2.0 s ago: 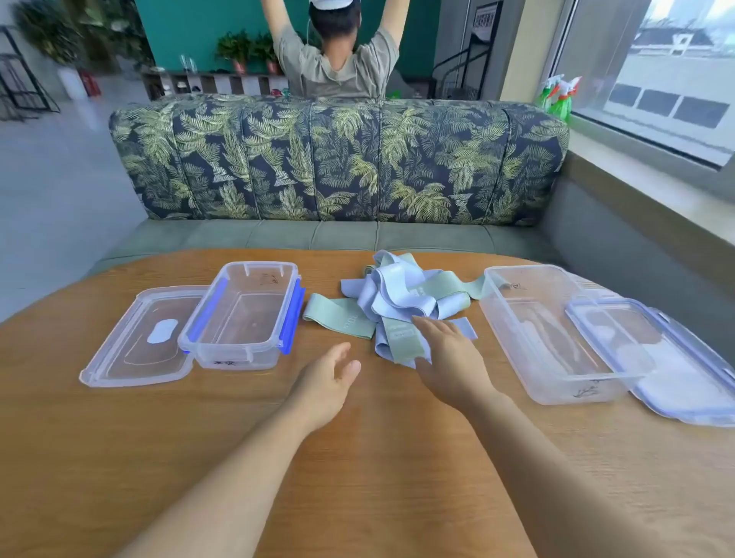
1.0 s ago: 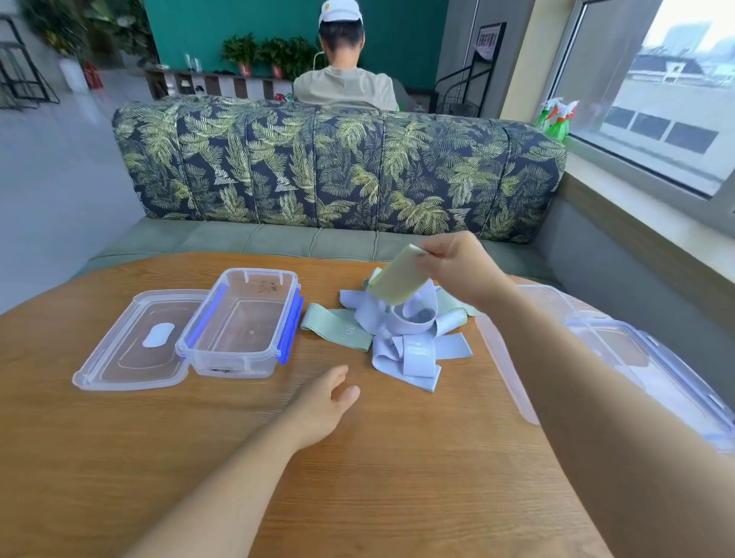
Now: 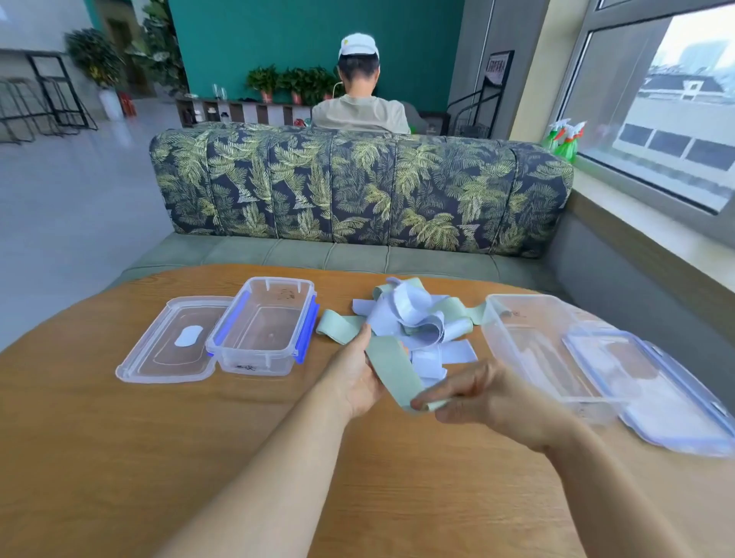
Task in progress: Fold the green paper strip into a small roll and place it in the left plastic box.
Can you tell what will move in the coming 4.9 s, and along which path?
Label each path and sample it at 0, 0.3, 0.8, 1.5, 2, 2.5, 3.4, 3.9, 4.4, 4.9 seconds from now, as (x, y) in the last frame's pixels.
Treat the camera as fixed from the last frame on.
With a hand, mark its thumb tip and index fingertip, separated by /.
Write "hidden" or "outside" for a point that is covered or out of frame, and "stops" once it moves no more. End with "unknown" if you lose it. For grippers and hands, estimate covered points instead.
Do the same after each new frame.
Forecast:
pale green paper strip: (396, 370) (396, 417) (421, 345) (368, 387) (368, 417) (368, 430) (366, 429) (360, 428) stops
left hand: (373, 322)/(402, 335) (364, 366)/(365, 363) (356, 398)/(358, 416) (274, 405)/(275, 405) (288, 329)/(297, 333) (346, 333)/(349, 331) (353, 429)/(360, 420) (358, 470)/(357, 466) (354, 471)/(356, 471) (351, 490)/(355, 482)
right hand: (434, 419)/(416, 402) (467, 472)/(443, 461) (477, 287)/(478, 285) (471, 367)/(473, 362) (459, 479)/(459, 467) (398, 526)/(411, 512) (380, 520)/(394, 512) (386, 503)/(392, 497) (376, 537)/(369, 522) (372, 522)/(366, 519)

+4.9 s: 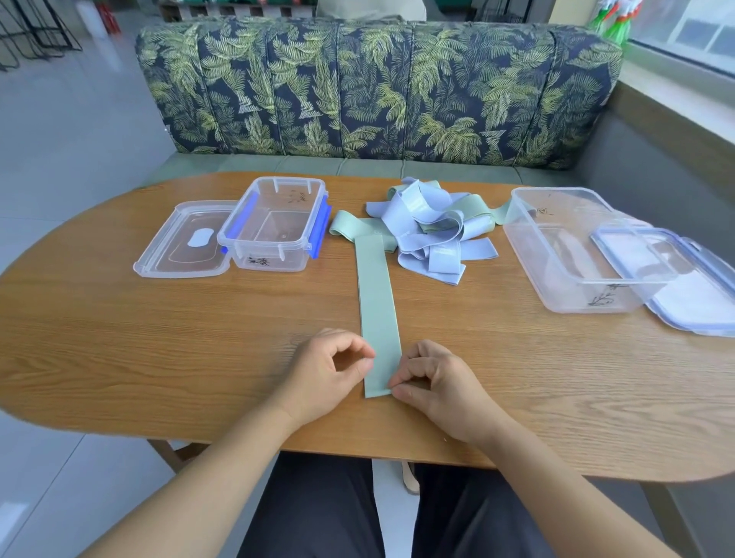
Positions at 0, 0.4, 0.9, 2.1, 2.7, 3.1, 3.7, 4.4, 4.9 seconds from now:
left hand: (369, 363)/(373, 356) (380, 392)/(376, 393) (383, 375)/(368, 386) (389, 368)/(384, 377) (390, 360)/(379, 364) (384, 359)/(380, 361) (381, 375)/(377, 376) stops
right hand: (391, 389)/(385, 387) (392, 388)/(387, 389) (393, 379)/(395, 383) (393, 382)/(391, 380) (393, 377)/(392, 371) stops

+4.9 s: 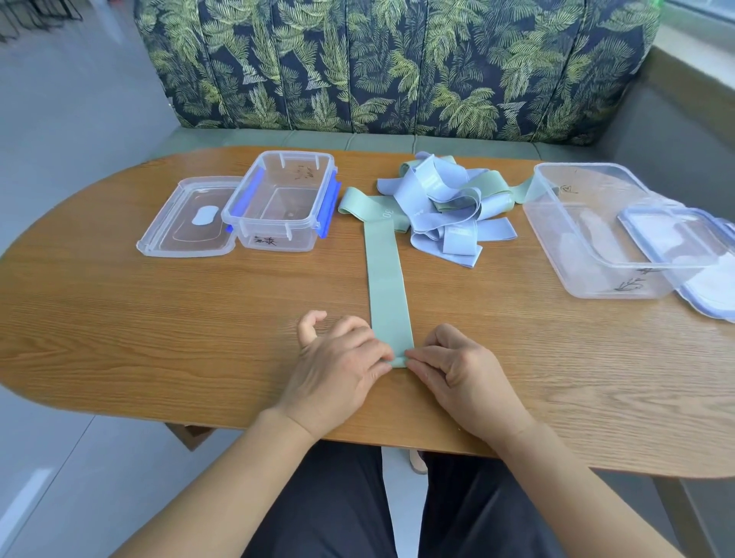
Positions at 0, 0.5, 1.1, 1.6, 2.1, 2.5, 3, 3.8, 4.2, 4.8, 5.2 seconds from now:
pale green paper strip: (387, 292) (387, 291) (386, 284) (387, 282) (389, 285) (389, 287) (390, 285) (387, 281) (387, 280) (386, 315) (388, 318)
left hand: (390, 360)/(387, 362) (392, 360)/(391, 344) (398, 355)/(391, 353) (397, 346)/(391, 349) (385, 353)/(384, 345) (383, 353)/(381, 352) (377, 343)/(379, 318) (379, 331)/(384, 330) (368, 310)/(383, 308) (376, 344)/(381, 338) (380, 313)/(387, 289)
right hand: (408, 361)/(404, 355) (411, 350)/(411, 360) (409, 349)/(408, 361) (407, 351)/(412, 362) (420, 358)/(418, 367) (418, 358)/(410, 363) (415, 349)/(406, 354) (401, 338)/(409, 346) (403, 337)/(410, 342) (400, 374)/(406, 385) (398, 381)/(406, 385)

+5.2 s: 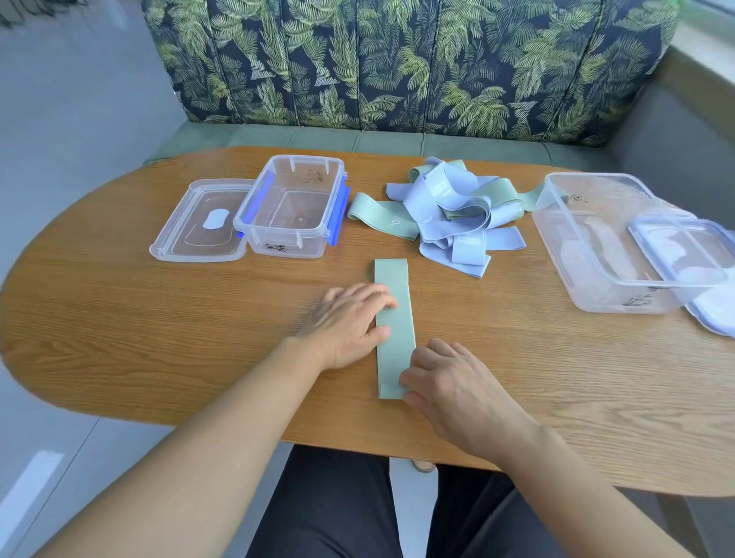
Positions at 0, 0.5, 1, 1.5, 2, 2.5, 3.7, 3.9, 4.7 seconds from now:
pale green paper strip: (396, 329) (397, 329) (395, 331) (395, 331) (396, 325) (394, 322) (391, 316) (391, 313) (401, 332)
left hand: (388, 323)/(395, 299) (388, 312)/(395, 290) (400, 406)/(398, 382) (399, 387)/(395, 375) (402, 383)/(403, 369) (403, 370)/(405, 347) (391, 366)/(394, 341) (389, 354)/(392, 338) (397, 371)/(401, 344)
right hand: (406, 392)/(413, 397) (404, 401)/(409, 397) (404, 410)/(410, 402) (417, 393)/(410, 383) (415, 374)/(404, 365) (418, 369)/(414, 359) (414, 351)/(406, 339) (413, 347)/(404, 329) (410, 358)/(404, 347)

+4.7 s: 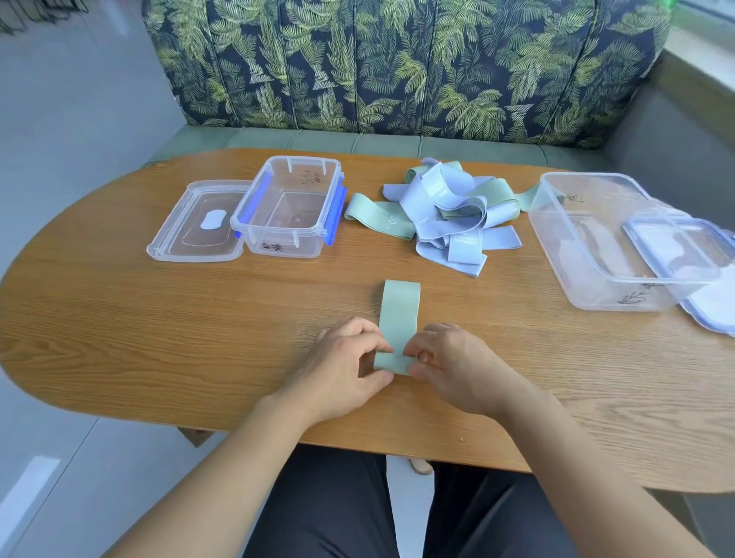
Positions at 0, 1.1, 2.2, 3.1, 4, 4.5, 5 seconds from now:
pale green paper strip: (397, 329) (398, 317) (399, 324) (404, 335) (406, 347) (406, 345) (406, 340)
left hand: (394, 368)/(397, 342) (388, 344)/(391, 329) (396, 348)/(396, 328) (400, 345)/(406, 326) (393, 363)/(399, 343) (394, 355)/(400, 336) (390, 348)/(396, 331)
right hand: (406, 355)/(400, 345) (410, 336)/(405, 325) (418, 335)/(414, 325) (422, 338)/(420, 333) (413, 364)/(416, 345) (421, 363)/(423, 348) (421, 342)/(424, 343)

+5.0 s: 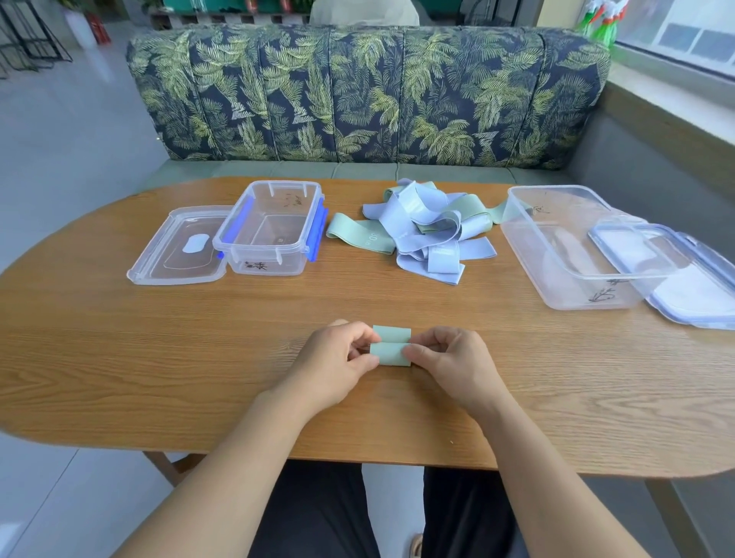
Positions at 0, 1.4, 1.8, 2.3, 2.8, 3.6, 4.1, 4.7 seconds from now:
pale green paper strip: (390, 347) (393, 335) (394, 334) (393, 327) (395, 317) (354, 283) (291, 251) (282, 241)
left hand: (375, 356)/(381, 339) (382, 326)/(382, 317) (394, 332)/(393, 324) (389, 333)/(387, 321) (395, 330)/(389, 306) (358, 303)/(368, 269) (292, 262)/(306, 240) (259, 247)/(255, 219)
right hand: (406, 348)/(409, 349) (408, 325)/(415, 336) (409, 325)/(408, 331) (425, 317)/(420, 323) (402, 311)/(401, 318) (376, 283)/(356, 250) (298, 242)/(276, 238) (274, 232)/(279, 220)

